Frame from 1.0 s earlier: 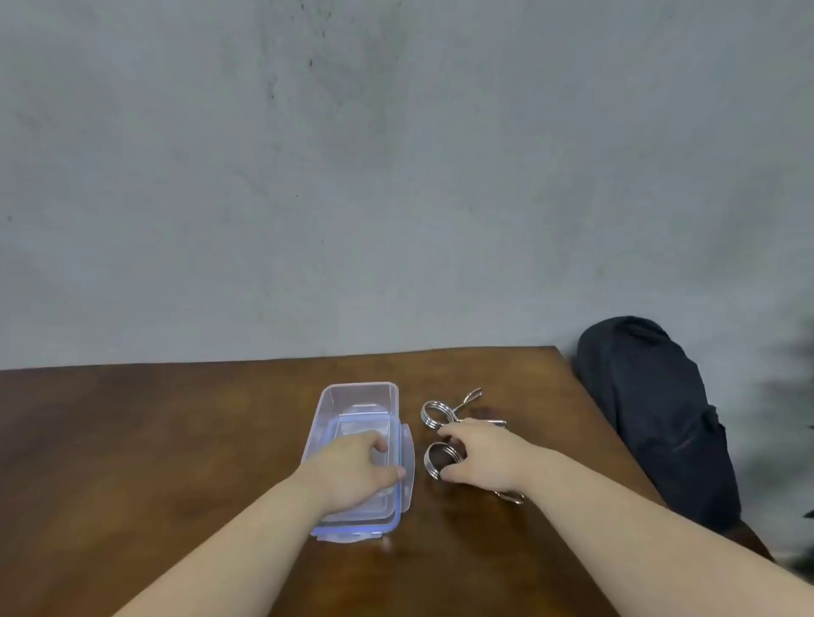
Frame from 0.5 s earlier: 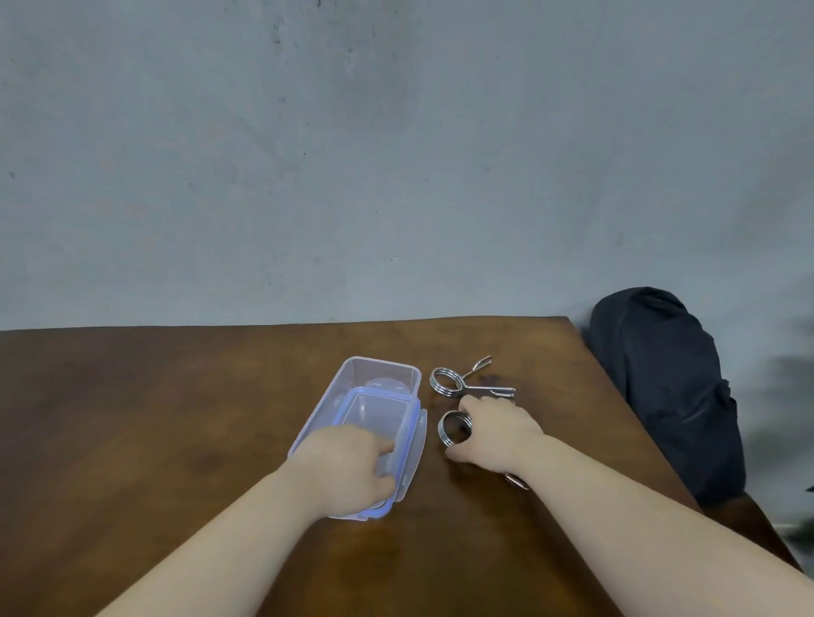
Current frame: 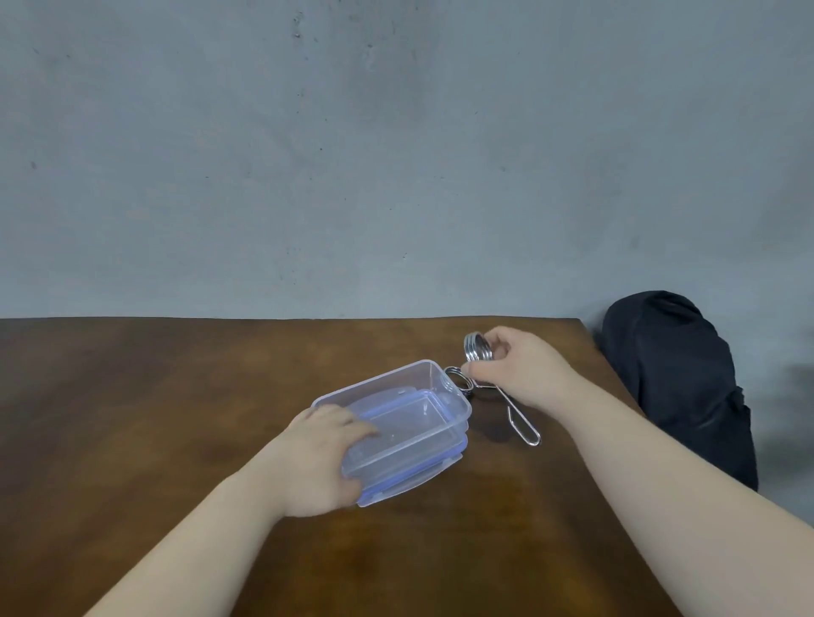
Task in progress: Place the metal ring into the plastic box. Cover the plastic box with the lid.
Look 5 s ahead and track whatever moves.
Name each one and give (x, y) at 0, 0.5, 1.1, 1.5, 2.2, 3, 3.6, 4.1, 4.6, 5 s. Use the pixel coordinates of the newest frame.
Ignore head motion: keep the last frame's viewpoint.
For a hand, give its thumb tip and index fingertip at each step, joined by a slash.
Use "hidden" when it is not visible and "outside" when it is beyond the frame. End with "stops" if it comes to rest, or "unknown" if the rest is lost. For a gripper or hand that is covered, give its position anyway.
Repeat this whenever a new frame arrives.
clear plastic box: (392, 422) (406, 432) (453, 427) (447, 427) (447, 427) (447, 427) (447, 427) (463, 390) (462, 379) (466, 396)
clear lid with blue rim: (399, 448) (406, 452) (452, 452) (450, 451) (450, 451) (450, 451) (450, 451) (450, 451) (465, 463) (461, 470)
metal spring ring clip: (493, 368) (408, 365) (412, 434) (411, 426) (411, 426) (411, 426) (411, 426) (417, 389) (420, 380) (426, 399)
metal spring ring clip: (463, 379) (463, 379) (463, 379) (463, 379) (459, 372) (424, 406) (429, 418) (448, 386) (447, 376) (454, 395)
left hand: (360, 480)/(377, 428) (371, 501)/(314, 397) (412, 488)/(382, 379) (407, 488)/(395, 382) (408, 482)/(409, 399) (409, 482)/(411, 396) (404, 484)/(408, 396) (414, 506)/(404, 417) (401, 496)/(397, 501) (365, 427)/(373, 443)
right hand: (461, 368)/(478, 360) (391, 387)/(393, 354) (408, 450)/(411, 433) (395, 403)/(411, 404) (462, 388)/(465, 384) (409, 419)/(436, 418) (418, 435)/(452, 446) (447, 420)/(470, 429) (453, 402)/(476, 405) (461, 422)/(481, 426)

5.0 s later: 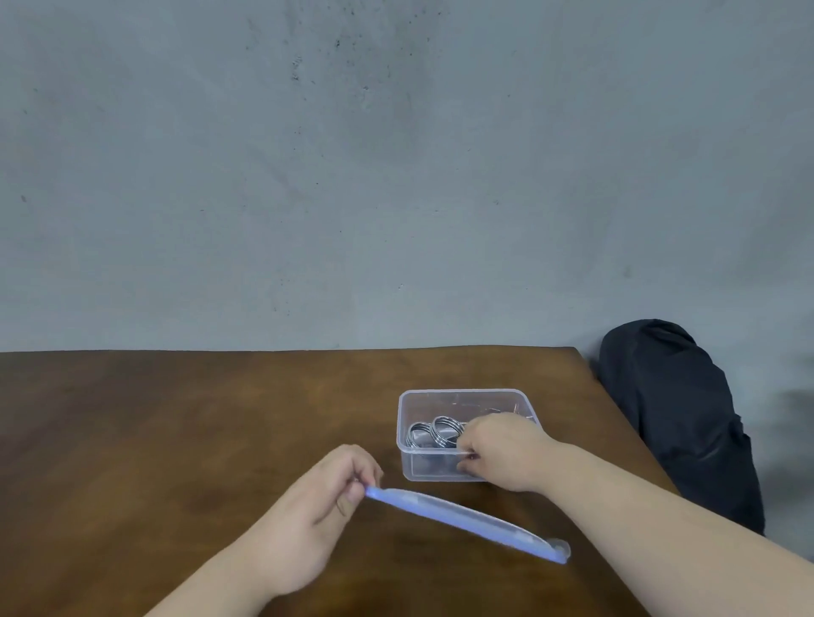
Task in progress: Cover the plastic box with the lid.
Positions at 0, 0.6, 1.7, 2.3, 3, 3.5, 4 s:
clear lid with blue rim: (467, 522) (455, 430) (474, 417) (473, 426) (462, 430) (462, 431) (460, 438)
left hand: (364, 477)/(373, 493) (361, 366)/(378, 386) (402, 392)/(413, 404) (400, 409)/(415, 405) (406, 416)/(412, 388) (435, 440)/(425, 382) (431, 483)/(436, 390)
right hand: (462, 461)/(483, 466) (502, 392)/(510, 420) (526, 383)/(521, 398) (527, 397)/(517, 406) (513, 406)/(496, 383) (486, 407)/(479, 383) (495, 481)/(458, 394)

